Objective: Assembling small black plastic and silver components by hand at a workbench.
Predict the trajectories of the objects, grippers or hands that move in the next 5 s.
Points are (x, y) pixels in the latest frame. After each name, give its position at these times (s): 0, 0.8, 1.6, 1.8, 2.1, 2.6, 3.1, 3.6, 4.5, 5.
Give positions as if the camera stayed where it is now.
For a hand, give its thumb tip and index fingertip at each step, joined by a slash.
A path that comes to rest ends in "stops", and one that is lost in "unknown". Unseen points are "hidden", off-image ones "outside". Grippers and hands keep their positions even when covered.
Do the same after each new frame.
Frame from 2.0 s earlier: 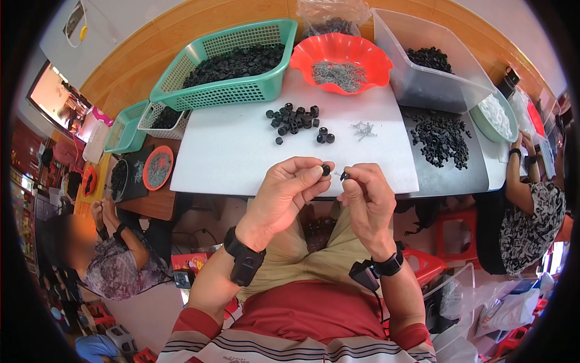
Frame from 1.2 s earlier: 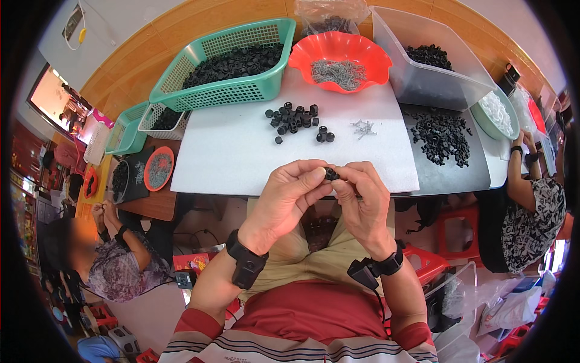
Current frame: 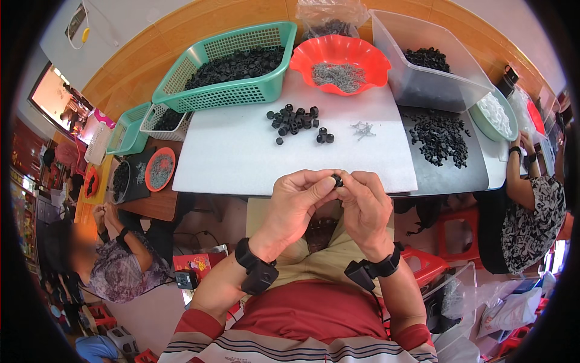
black plastic cap: (337, 181) (341, 184) (348, 193) (345, 191) (346, 193) (349, 185) (353, 169) (354, 169) stops
left hand: (327, 182)/(335, 172) (331, 185)/(338, 175) (340, 194)/(348, 188) (336, 193)/(343, 187) (338, 193)/(340, 186) (341, 185)/(343, 178) (332, 171)/(330, 162) (331, 169)/(329, 163) (334, 174)/(331, 170) (334, 174)/(333, 170)
right hand: (340, 187)/(342, 172) (344, 189)/(346, 176) (343, 197)/(352, 188) (344, 197)/(351, 181) (343, 200)/(344, 180) (345, 192)/(348, 178) (347, 178)/(354, 165) (348, 176)/(356, 166) stops

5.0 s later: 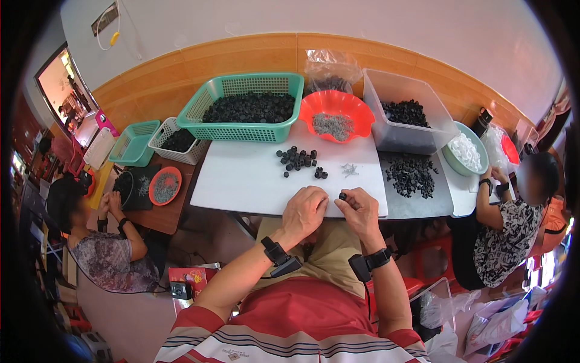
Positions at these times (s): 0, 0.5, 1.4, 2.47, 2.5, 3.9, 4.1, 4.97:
left hand: (325, 202)/(324, 198) (327, 202)/(326, 199) (330, 204)/(330, 200) (330, 205)/(329, 201) (330, 205)/(329, 201) (290, 180)/(288, 172) (289, 180)/(288, 175) (304, 191)/(306, 184)
right hand: (338, 202)/(342, 194) (339, 202)/(343, 194) (340, 196)/(342, 187) (318, 165)/(316, 160) (320, 166)/(318, 161) (345, 176)/(346, 170) (354, 170)/(356, 166) (363, 176)/(363, 171)

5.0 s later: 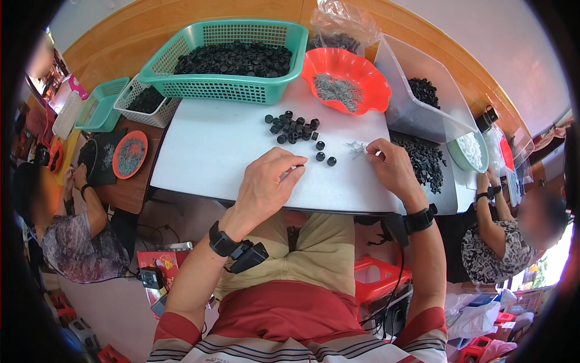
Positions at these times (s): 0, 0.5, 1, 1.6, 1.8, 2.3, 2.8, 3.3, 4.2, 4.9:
small black plastic insert: hidden (319, 174) (334, 190) (337, 194) (334, 194) (335, 194) (341, 200) (343, 205) stops
thin silver metal pin: hidden (354, 171) (339, 191) (341, 193) (340, 194) (339, 197) hidden hidden hidden hidden
left hand: (299, 172)/(302, 163) (316, 177)/(321, 170) (332, 192)/(333, 189) (332, 188)/(338, 191) (327, 185)/(335, 187) (325, 186)/(334, 186) (332, 196)/(338, 193) stops
right hand: (371, 158)/(371, 152) (359, 171)/(364, 167) (342, 190)/(349, 185) (341, 198)/(343, 191) (343, 199)/(344, 191) (343, 203)/(347, 196) (343, 204)/(347, 199) (340, 212)/(345, 195) (335, 214)/(342, 198) (336, 213)/(346, 203)

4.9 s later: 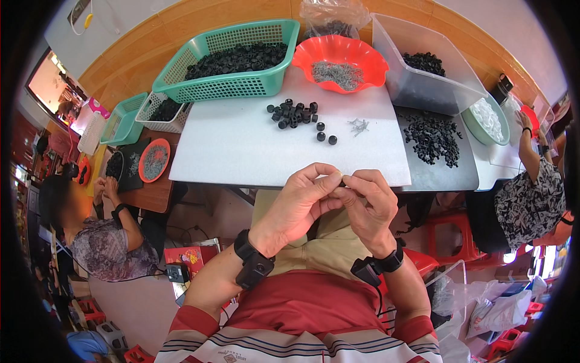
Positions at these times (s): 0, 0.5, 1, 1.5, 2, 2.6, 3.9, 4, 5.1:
black plastic cap: (333, 140) (333, 140) (333, 140) hidden hidden (336, 164) (324, 157) (324, 156) (325, 161)
small black plastic insert: (343, 183) (344, 182) (363, 172) (366, 173) (368, 172) (368, 174) (351, 172) (350, 171) (331, 164)
thin silver metal pin: hidden hidden (357, 168) (361, 169) (363, 168) (363, 170) (346, 168) (345, 167) hidden
left hand: (332, 173)/(337, 173) (333, 174)/(336, 173) (331, 147)/(329, 133) (333, 151)/(335, 139) (335, 163)/(338, 155) (336, 168)/(338, 162) (314, 158)/(319, 149) stops
right hand: (338, 190)/(345, 177) (339, 186)/(347, 175) (358, 177)/(365, 169) (364, 178)/(369, 170) (366, 177)/(369, 171) (366, 179)/(369, 172) (348, 178)/(354, 169) (347, 177)/(353, 168) (329, 170)/(332, 158)

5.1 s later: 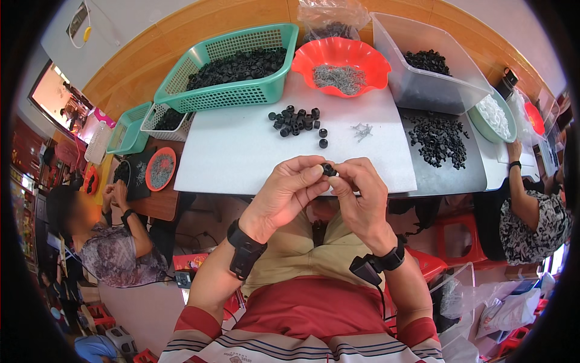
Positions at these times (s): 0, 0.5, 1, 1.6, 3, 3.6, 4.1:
black plastic cap: (327, 170) (331, 173) (334, 175) (336, 176) (342, 186) (345, 189) (345, 190)
left hand: (314, 170)/(322, 159) (319, 171)/(328, 161) (323, 176)/(330, 168) (326, 177)/(333, 170) (334, 190)/(339, 181) stops
right hand: (331, 178)/(334, 167) (334, 181)/(338, 168) (336, 182)/(339, 167) (337, 184)/(341, 172) (347, 191)/(347, 178) (348, 194)/(346, 183) (348, 193)/(349, 183)

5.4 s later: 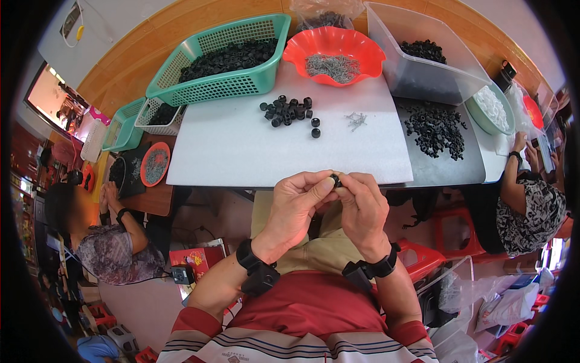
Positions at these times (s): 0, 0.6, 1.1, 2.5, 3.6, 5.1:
left hand: (327, 183)/(332, 175) (328, 191)/(333, 182) (331, 189)/(337, 182) (328, 211)/(325, 197) (213, 64)/(207, 57) (283, 132)/(283, 122)
right hand: (338, 187)/(342, 175) (339, 189)/(342, 177) (339, 191)/(344, 184) (328, 213)/(327, 202) (350, 167)/(350, 158) (352, 166)/(352, 159)

